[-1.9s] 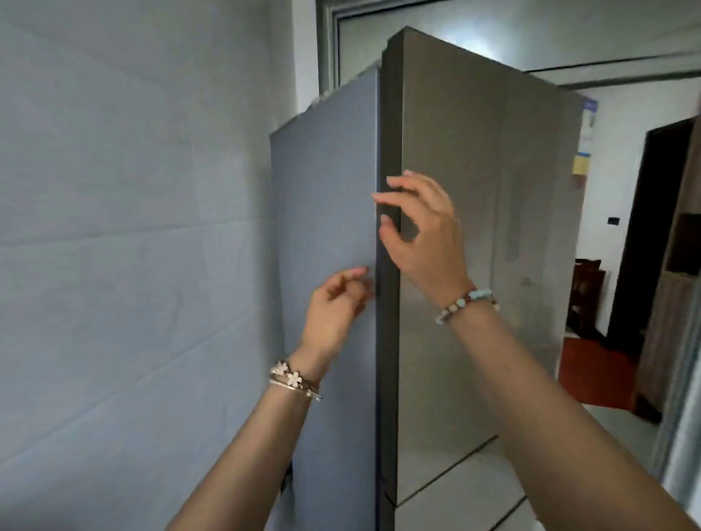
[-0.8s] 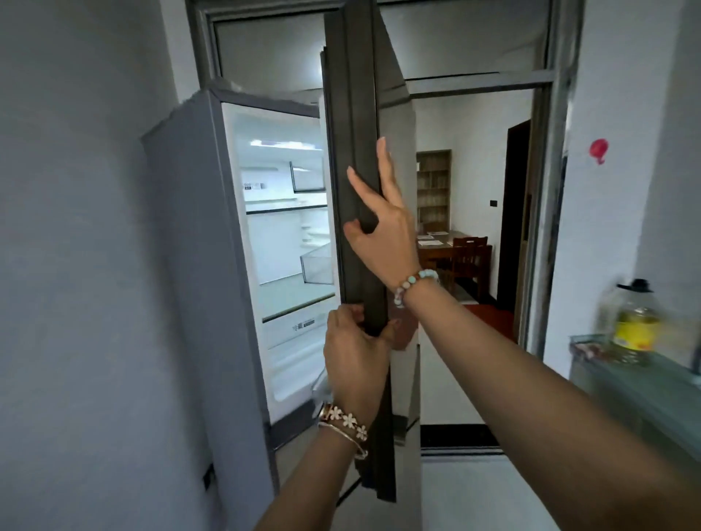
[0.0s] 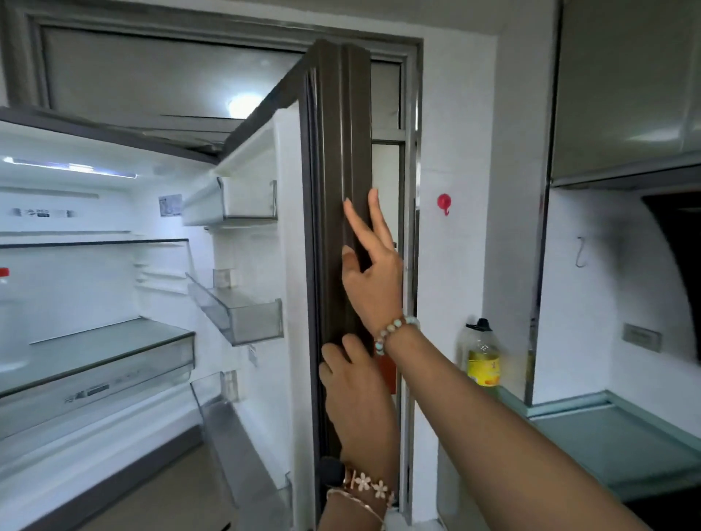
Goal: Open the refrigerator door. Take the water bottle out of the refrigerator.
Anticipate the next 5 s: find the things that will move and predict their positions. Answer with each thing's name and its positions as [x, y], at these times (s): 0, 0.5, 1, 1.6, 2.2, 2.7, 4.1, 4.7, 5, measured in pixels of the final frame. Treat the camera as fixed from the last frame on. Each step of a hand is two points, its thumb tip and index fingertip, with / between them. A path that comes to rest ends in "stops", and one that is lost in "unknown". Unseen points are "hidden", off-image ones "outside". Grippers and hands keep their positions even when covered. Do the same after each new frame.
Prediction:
gray-brown upper refrigerator door: [283, 293] [313, 276] [307, 277] [296, 281] [308, 285] [308, 285] hidden hidden hidden
clear water bottle with red cap: [9, 323] [9, 323] [9, 323] [9, 323] [9, 323] [9, 323] [9, 323] [25, 326] [36, 329]
left hand: [383, 380]/[371, 363] [449, 330]/[445, 301] [454, 313]/[446, 294] [449, 300]/[439, 290] [380, 248]/[383, 250] [74, 354]/[101, 356] [23, 305]/[3, 301] [45, 314]/[29, 303] [61, 315]/[34, 305]
right hand: [357, 252]/[355, 204] [434, 245]/[439, 217] [436, 243]/[440, 220] [432, 242]/[437, 220] [412, 197]/[404, 194] [226, 302]/[209, 317] [27, 308]/[28, 304] [32, 327]/[32, 312] [48, 333]/[37, 319]

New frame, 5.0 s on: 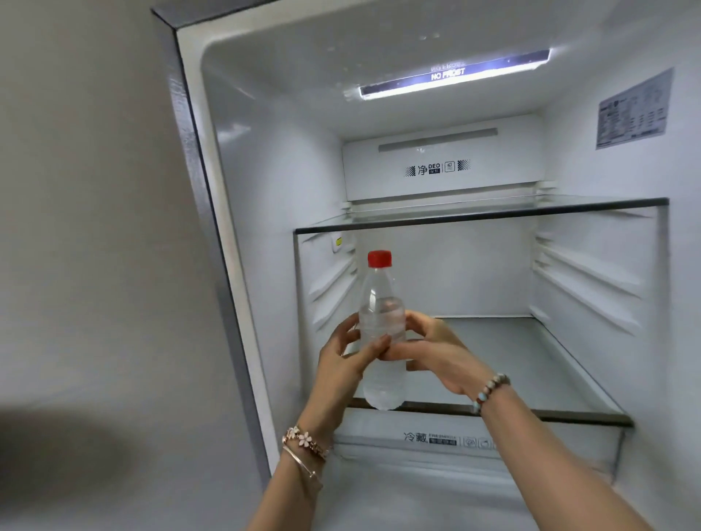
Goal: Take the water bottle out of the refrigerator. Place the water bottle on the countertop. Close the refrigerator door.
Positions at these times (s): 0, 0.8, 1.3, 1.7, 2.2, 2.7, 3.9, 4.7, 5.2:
clear water bottle with red cap: [382, 332] outside hidden hidden hidden hidden hidden hidden hidden

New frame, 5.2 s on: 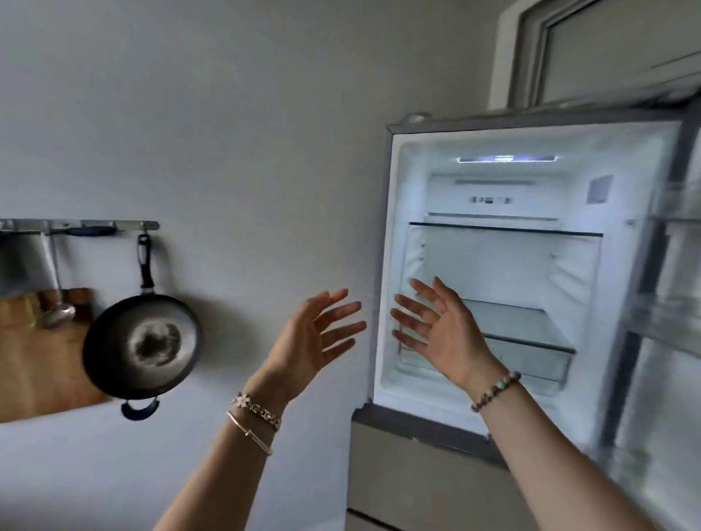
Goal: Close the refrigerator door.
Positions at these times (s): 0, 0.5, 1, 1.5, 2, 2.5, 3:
gray-brown upper refrigerator door: [674, 312] [674, 312] [674, 312] [674, 312] outside outside [540, 295]
left hand: [335, 296]/[355, 293] [495, 291]/[517, 292] [664, 343]/[700, 353] unknown
right hand: [434, 283]/[413, 286] [613, 297]/[588, 299] outside unknown

